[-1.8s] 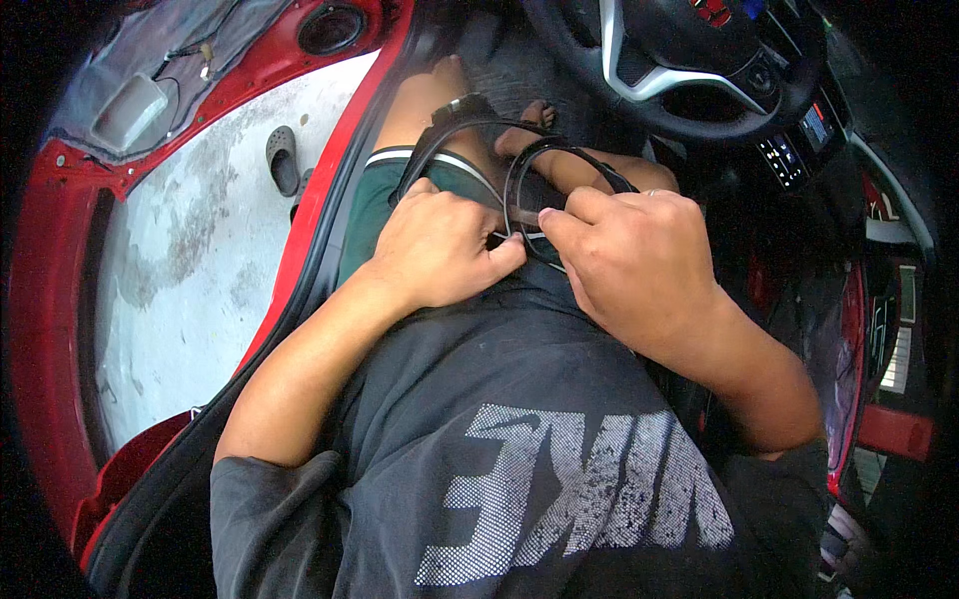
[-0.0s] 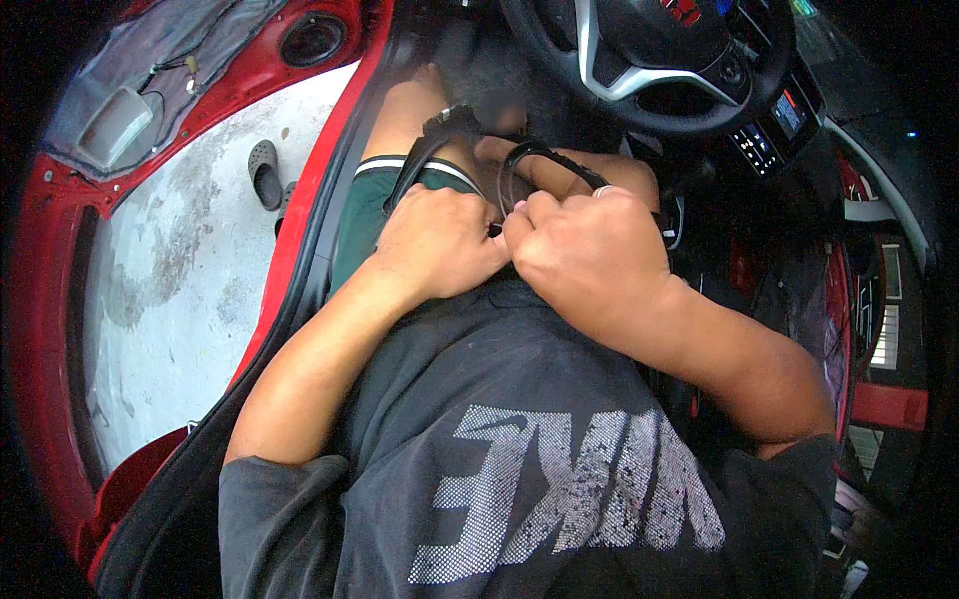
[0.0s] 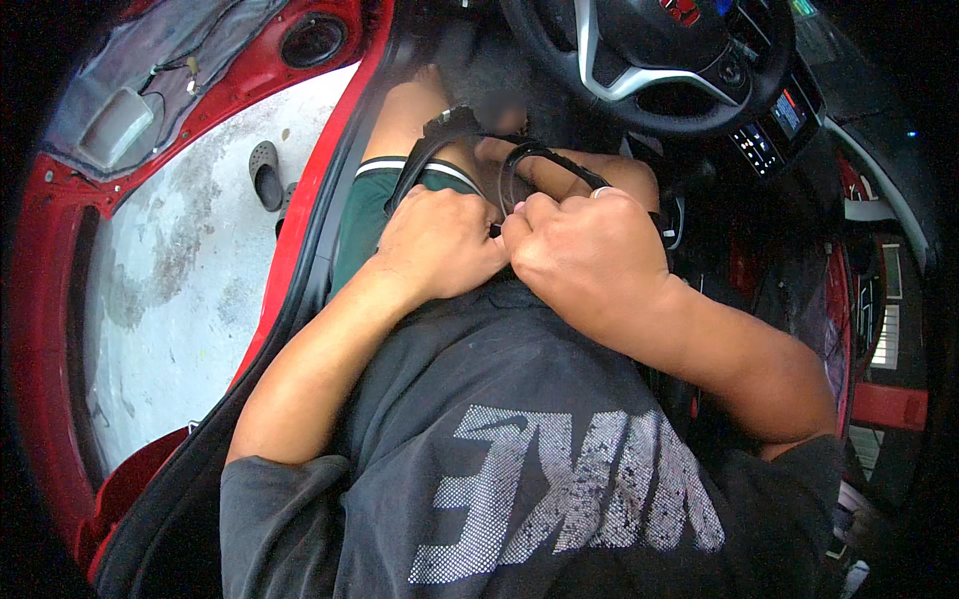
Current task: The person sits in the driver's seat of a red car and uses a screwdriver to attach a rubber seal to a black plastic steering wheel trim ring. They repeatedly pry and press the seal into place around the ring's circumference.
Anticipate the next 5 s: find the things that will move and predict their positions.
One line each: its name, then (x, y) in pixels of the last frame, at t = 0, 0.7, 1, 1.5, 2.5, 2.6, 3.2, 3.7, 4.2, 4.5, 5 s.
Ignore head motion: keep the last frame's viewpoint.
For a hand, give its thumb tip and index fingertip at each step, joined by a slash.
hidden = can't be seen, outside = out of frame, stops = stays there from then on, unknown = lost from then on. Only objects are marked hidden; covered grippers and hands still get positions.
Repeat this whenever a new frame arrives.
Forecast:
black plastic trim bezel with ring: (524, 183) (525, 178) (530, 205) (540, 220) (526, 227) stops
forked metal pry tool: hidden hidden (639, 168) (557, 282) (518, 200) (517, 201) (526, 202) stops
left hand: (503, 229)/(469, 238) (500, 240)/(467, 242) (507, 240)/(467, 252) (510, 285)/(467, 283) (503, 295)/(465, 285) (504, 295)/(467, 285) (512, 294)/(472, 284) stops
right hand: (532, 249)/(537, 238) (531, 241)/(538, 231) (661, 188)/(657, 182) (551, 322)/(574, 273) (566, 178)/(556, 182) (563, 176)/(555, 179) (566, 183)/(559, 181) (558, 189)/(549, 185) (557, 190)/(551, 186) (562, 191)/(557, 187) (561, 193)/(559, 187)

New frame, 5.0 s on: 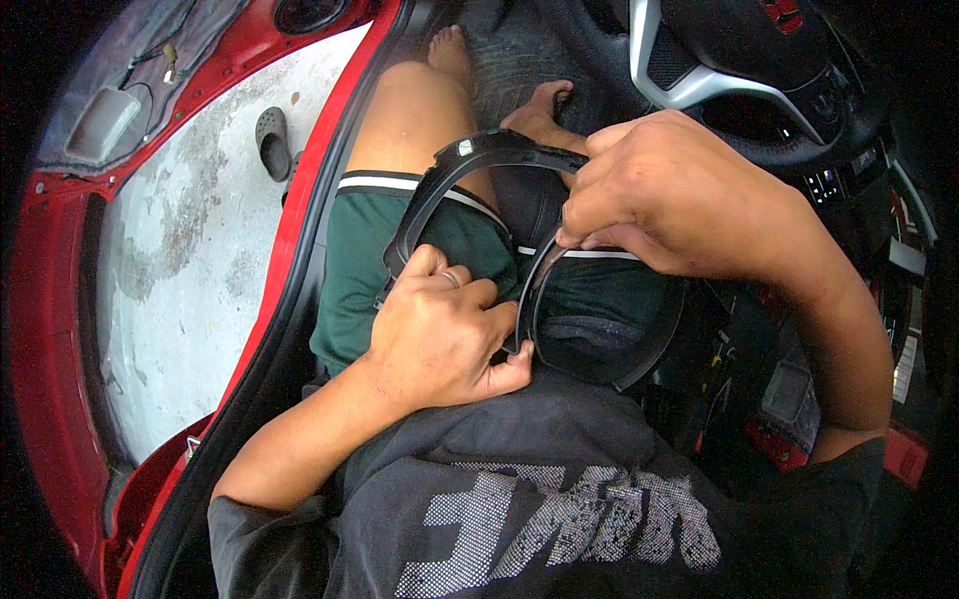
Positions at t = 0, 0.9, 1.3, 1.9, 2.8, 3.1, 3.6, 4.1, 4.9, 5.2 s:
black plastic trim bezel with ring: (551, 267) (563, 266) (588, 258) (750, 330) (666, 251) (702, 189) (532, 96) (461, 64) (400, 185) (466, 258)
forked metal pry tool: (551, 256) (717, 219) (638, 374) (783, 238) (788, 226) (799, 237) (626, 271) (556, 239) (513, 315) (624, 290)
left hand: (520, 349)/(481, 335) (523, 343)/(482, 332) (525, 337)/(498, 309) unknown
right hand: (595, 243)/(593, 233) (695, 232)/(699, 192) (618, 381)/(653, 328) (764, 259)/(717, 213) (764, 267)/(711, 194) (754, 247)/(742, 150) (593, 220)/(671, 137) (546, 210)/(610, 114) (530, 354)/(542, 180) (643, 328)/(653, 263)

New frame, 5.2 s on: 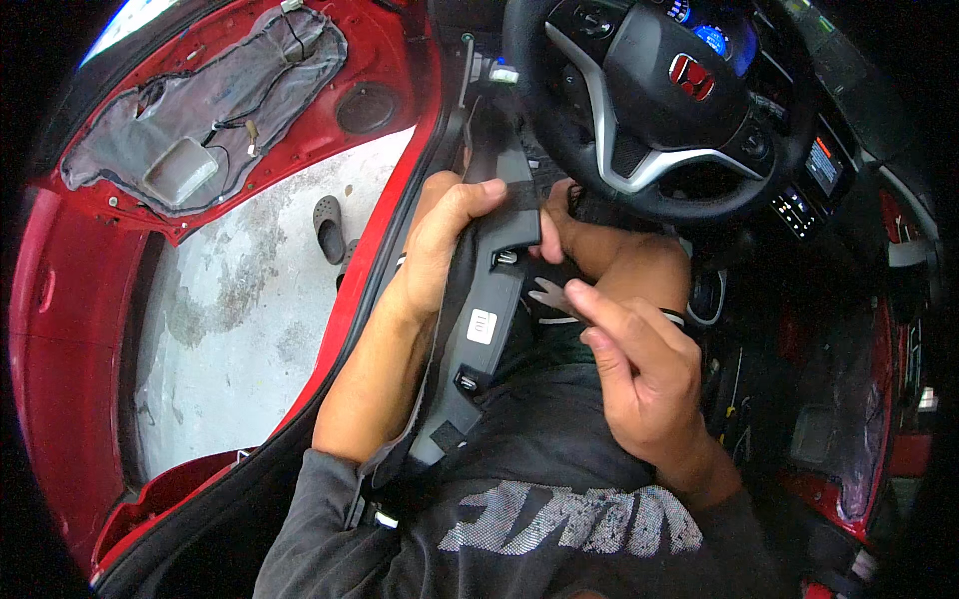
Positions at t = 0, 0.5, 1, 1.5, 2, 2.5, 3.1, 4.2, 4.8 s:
black plastic trim bezel with ring: (482, 297) (485, 286) (494, 283) (496, 286) (485, 286) (428, 275) (450, 281) stops
forked metal pry tool: (566, 304) (537, 262) (536, 260) (538, 253) (531, 252) (532, 262) (518, 246) (496, 237) (499, 243)
left hand: (483, 179)/(542, 237) (486, 173)/(534, 236) (492, 178)/(536, 231) (497, 182)/(552, 223) (493, 207)/(541, 206) (419, 238)/(449, 193) (439, 246)/(458, 238) (432, 265)/(473, 214) (445, 262)/(479, 208)
right hand: (589, 332)/(574, 282) (585, 302)/(558, 258) (588, 304)/(559, 259) (582, 279)/(561, 255) (578, 282)/(557, 245) (547, 273)/(538, 238) (578, 289)/(557, 247) (555, 252)/(527, 226) (557, 262)/(533, 240)

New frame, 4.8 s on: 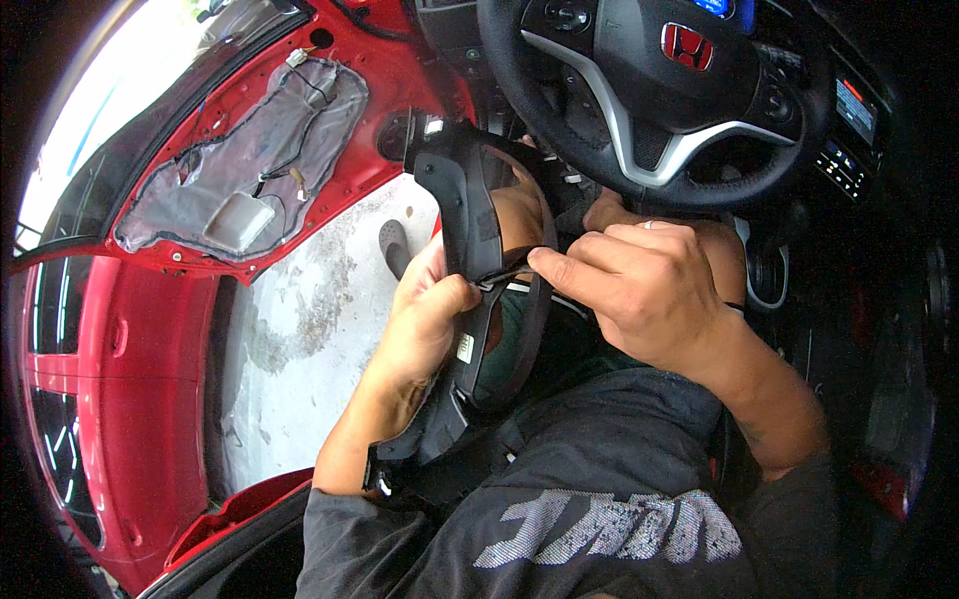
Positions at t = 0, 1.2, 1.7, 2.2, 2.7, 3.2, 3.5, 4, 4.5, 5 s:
black plastic trim bezel with ring: (479, 307) (483, 307) (486, 308) (489, 310) (499, 314) (508, 314) (516, 309) (494, 283) (510, 292) (511, 293)
forked metal pry tool: (517, 270) (532, 274) (532, 277) (536, 279) (545, 276) (562, 304) (585, 292) (570, 261) (546, 259) (540, 257)
left hand: (470, 294)/(501, 234) (473, 302)/(507, 242) (475, 305)/(507, 238) (478, 309)/(514, 239) (489, 308)/(520, 234) (481, 266)/(515, 239) (498, 255)/(527, 247) (446, 214)/(484, 208) (477, 228)/(520, 215) (480, 236)/(518, 222)
right hand: (578, 279)/(549, 262) (569, 278)/(553, 262) (570, 282)/(549, 266) (586, 275)/(556, 261) (583, 283)/(566, 265) (597, 321)/(586, 288) (626, 313)/(613, 281) (596, 281)/(589, 252) (570, 273)/(569, 263) (561, 281)/(579, 281)

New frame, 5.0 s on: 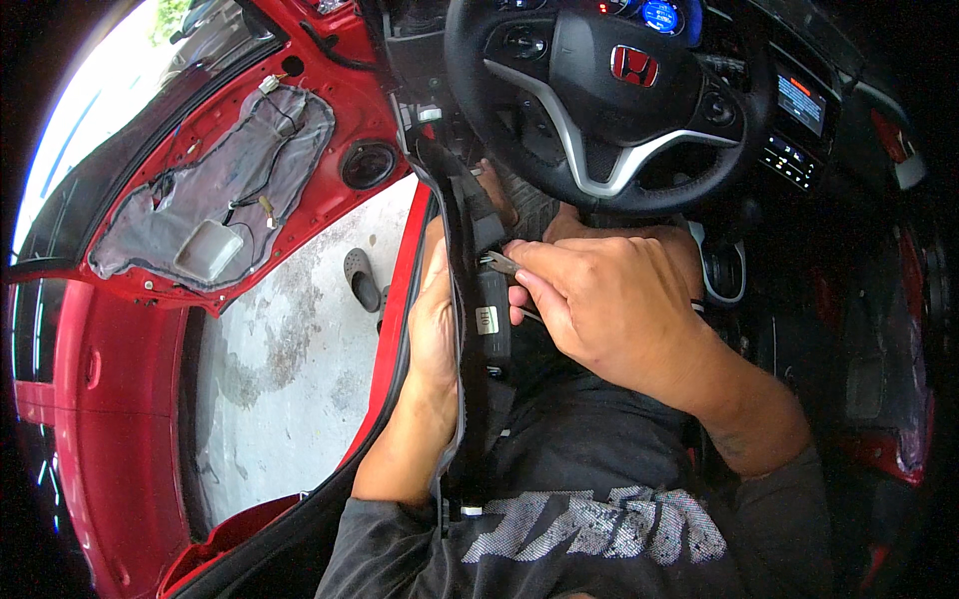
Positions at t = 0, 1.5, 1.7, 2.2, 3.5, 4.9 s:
black plastic trim bezel with ring: (479, 304) (484, 313) (485, 315) (447, 300) (446, 300) (457, 270)
forked metal pry tool: (505, 265) (502, 289) (502, 293) (611, 270) (450, 269) (497, 273)
left hand: (448, 252)/(482, 237) (425, 245)/(487, 241) (424, 242)/(485, 232) (417, 292)/(424, 207) (423, 289)/(436, 235) (451, 275)/(454, 230)
right hand: (526, 285)/(542, 285) (519, 302)/(507, 278) (520, 304)/(506, 279) (610, 289)/(593, 248) (501, 268)/(469, 244) (498, 297)/(484, 263)

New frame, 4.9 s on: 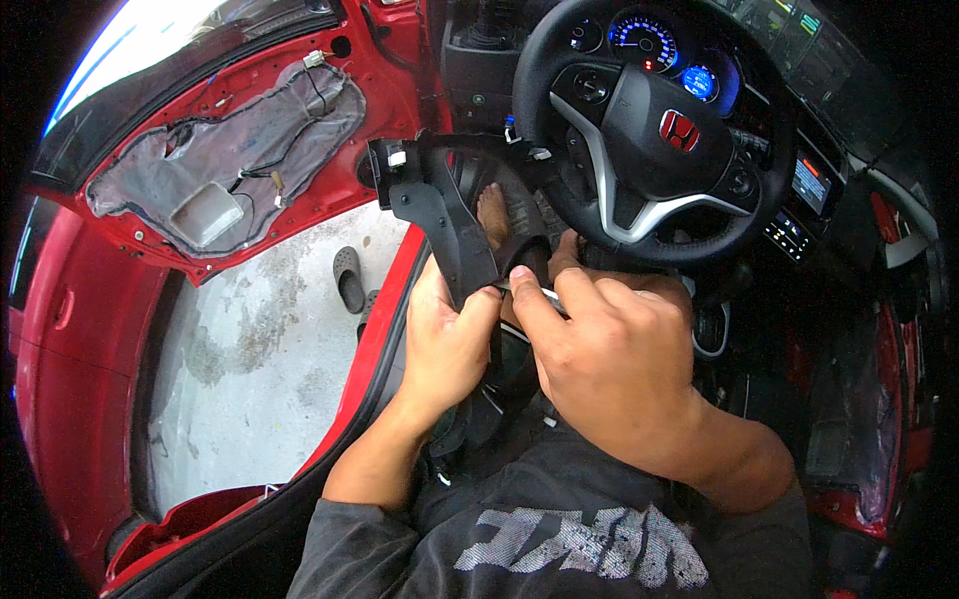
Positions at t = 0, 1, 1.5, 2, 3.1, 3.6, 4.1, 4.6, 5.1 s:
black plastic trim bezel with ring: (491, 285) (600, 345) (651, 359) (650, 366) (642, 370) (642, 370) (640, 370) (642, 379) (645, 379)
forked metal pry tool: (542, 294) (639, 371) (678, 377) (670, 411) (649, 396) (646, 399) (638, 401) (702, 393) (660, 425)
left hand: (487, 288)/(495, 246) (597, 477)/(601, 439) (599, 398)/(597, 375) (602, 401)/(601, 385) (606, 397)/(607, 386) (605, 399)/(608, 392) (602, 401)/(608, 394) (595, 418)/(607, 407) (605, 431)/(613, 419)
right hand: (539, 316)/(532, 282) (660, 392)/(646, 348) (715, 379)/(686, 345) (708, 427)/(693, 405) (680, 408)/(668, 398) (676, 414)/(668, 401) (665, 421)/(663, 409) (727, 412)/(723, 384) (652, 437)/(667, 402)

